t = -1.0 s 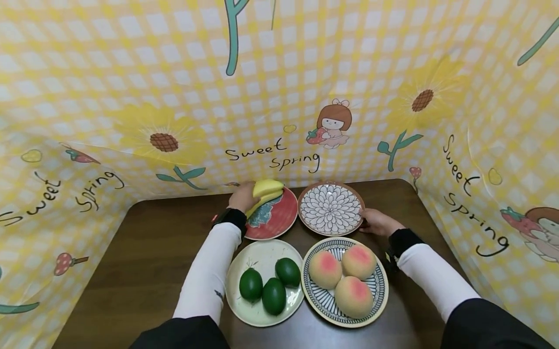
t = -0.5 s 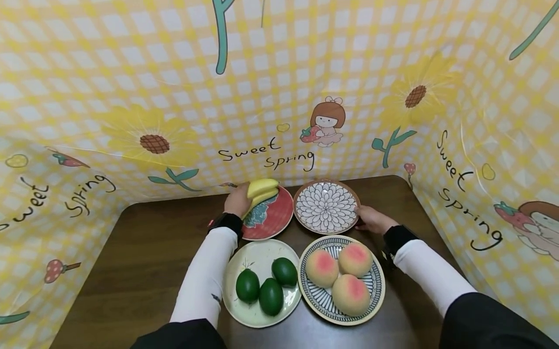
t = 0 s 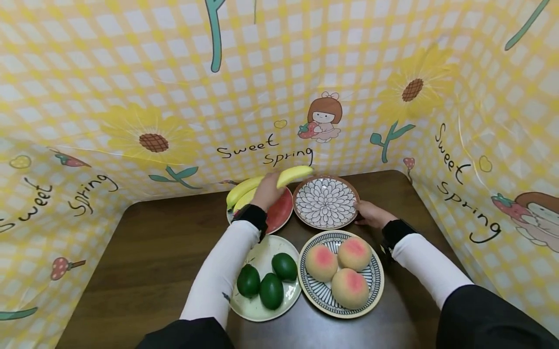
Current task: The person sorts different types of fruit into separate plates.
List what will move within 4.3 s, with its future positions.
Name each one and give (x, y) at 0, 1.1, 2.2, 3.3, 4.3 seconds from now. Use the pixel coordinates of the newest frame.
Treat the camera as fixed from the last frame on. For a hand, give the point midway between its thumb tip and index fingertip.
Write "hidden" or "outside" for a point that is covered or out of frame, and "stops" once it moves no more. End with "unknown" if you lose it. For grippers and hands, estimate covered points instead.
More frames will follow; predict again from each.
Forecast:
yellow banana: (289, 176) (334, 203) (332, 207) stops
yellow banana: (247, 198) (247, 198) (247, 198) (265, 196) (317, 187)
left hand: (275, 179) (318, 207) (247, 189) (253, 202) (301, 189)

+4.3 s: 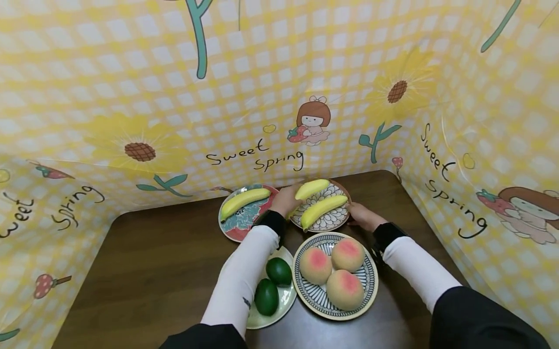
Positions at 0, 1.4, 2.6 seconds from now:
yellow banana: (243, 201) (243, 201) (261, 195)

